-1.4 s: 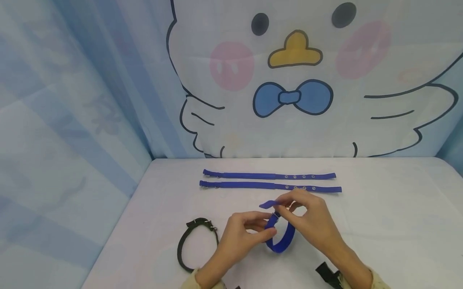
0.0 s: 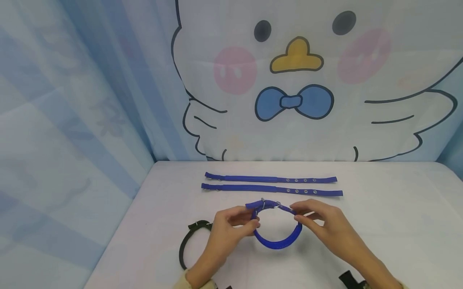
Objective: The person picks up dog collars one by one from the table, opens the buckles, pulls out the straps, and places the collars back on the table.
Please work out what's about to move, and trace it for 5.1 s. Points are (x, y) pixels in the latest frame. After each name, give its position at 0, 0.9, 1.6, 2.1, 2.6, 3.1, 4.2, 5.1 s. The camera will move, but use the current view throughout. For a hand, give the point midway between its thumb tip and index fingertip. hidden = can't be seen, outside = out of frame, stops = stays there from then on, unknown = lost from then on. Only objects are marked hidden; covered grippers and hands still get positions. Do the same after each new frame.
blue dog collar: (278, 226) (281, 234) (297, 256) (298, 268) (290, 251) (278, 230) (263, 202) (265, 202)
left hand: (260, 214) (248, 209) (259, 216) (256, 207) (243, 201) (223, 193) (203, 189) (208, 190)
right hand: (293, 212) (306, 213) (264, 219) (255, 227) (267, 236) (285, 237) (323, 210) (326, 200)

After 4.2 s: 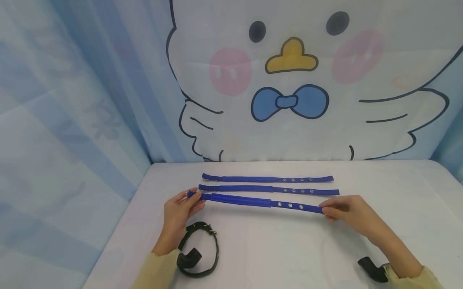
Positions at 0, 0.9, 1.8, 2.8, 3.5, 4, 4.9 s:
left hand: (200, 190) (206, 191) (208, 192) (197, 191) (201, 210) (200, 218) (200, 226)
right hand: (320, 209) (323, 199) (323, 200) (320, 189) (266, 217) (234, 229) (217, 239)

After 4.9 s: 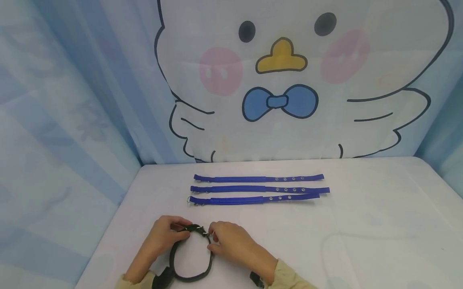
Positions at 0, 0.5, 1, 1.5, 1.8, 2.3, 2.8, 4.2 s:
dark green dog collar: (192, 253) (202, 251) (217, 245) (235, 243) (243, 245) (253, 245) (257, 247) (256, 235)
left hand: (193, 228) (197, 226) (209, 218) (224, 220) (237, 221) (249, 222) (248, 221) (253, 217)
right hand: (210, 241) (215, 236) (229, 229) (246, 227) (245, 219) (249, 219) (253, 213) (257, 202)

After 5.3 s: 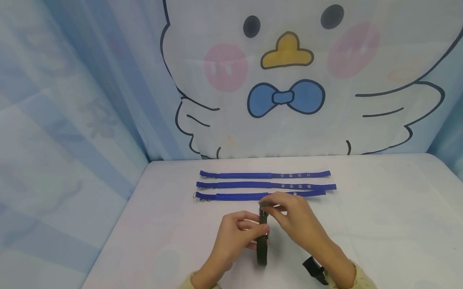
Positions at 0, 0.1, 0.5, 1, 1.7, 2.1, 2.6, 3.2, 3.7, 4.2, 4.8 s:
left hand: (267, 222) (267, 222) (267, 223) (264, 223) (265, 219) (264, 220) (258, 217) (256, 219) (251, 215) (247, 211) (242, 206)
right hand: (263, 207) (264, 205) (264, 204) (263, 208) (263, 207) (261, 209) (265, 215) (270, 215) (277, 215) (286, 217) (292, 215)

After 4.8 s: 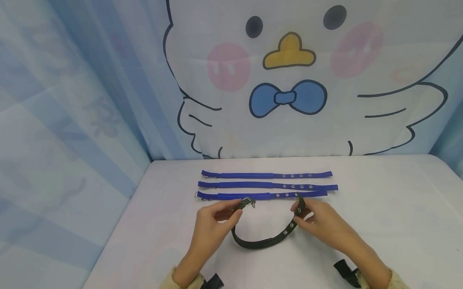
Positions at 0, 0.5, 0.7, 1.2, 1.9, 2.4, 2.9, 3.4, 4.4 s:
dark green dog collar: (264, 243) (265, 244) (266, 245) (267, 252) (270, 267) (268, 242) (262, 228) (265, 220) (259, 210)
left hand: (244, 206) (241, 208) (239, 206) (241, 203) (237, 198) (223, 190) (206, 183) (195, 186) (187, 194)
right hand: (293, 215) (291, 192) (273, 200) (238, 214) (240, 228) (256, 232) (270, 232) (293, 230) (325, 216)

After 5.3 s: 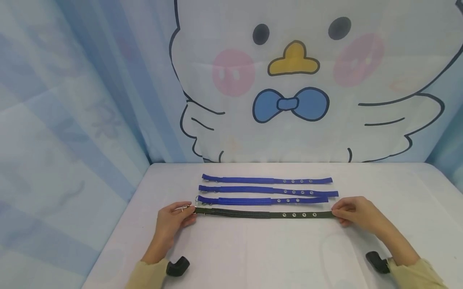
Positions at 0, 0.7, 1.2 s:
right hand: (332, 211) (334, 209) (332, 200)

